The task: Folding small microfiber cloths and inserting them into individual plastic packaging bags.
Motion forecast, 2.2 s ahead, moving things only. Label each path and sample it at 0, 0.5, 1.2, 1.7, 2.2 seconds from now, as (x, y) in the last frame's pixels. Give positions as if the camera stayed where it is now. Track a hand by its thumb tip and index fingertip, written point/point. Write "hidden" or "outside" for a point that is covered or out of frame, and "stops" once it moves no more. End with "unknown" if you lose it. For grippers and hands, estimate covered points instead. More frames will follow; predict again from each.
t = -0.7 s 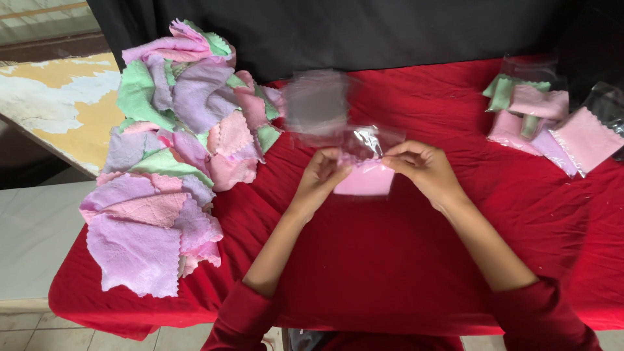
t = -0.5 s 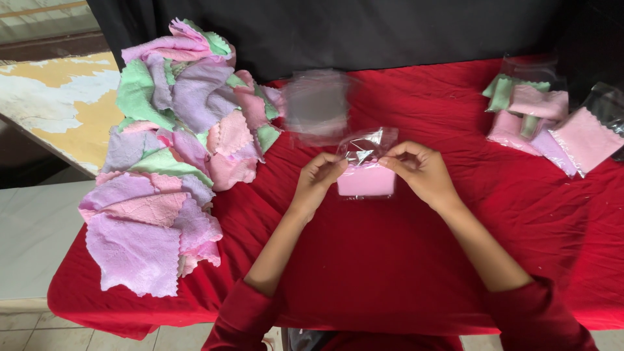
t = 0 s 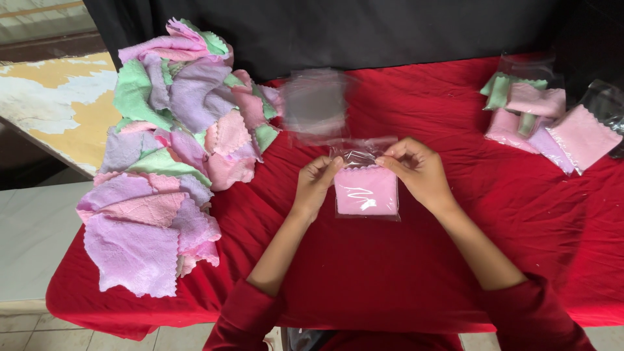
pink cloth in clear plastic bag: (367, 185) (359, 183) (353, 176) (348, 182) (425, 123)
left hand: (339, 161)/(341, 167) (349, 169)/(339, 169) (365, 190)/(342, 157) (367, 197)/(339, 166) (348, 179)/(328, 151)
right hand: (381, 159)/(385, 152) (380, 174)/(376, 167) (362, 190)/(361, 159) (350, 199)/(344, 173) (440, 134)/(442, 124)

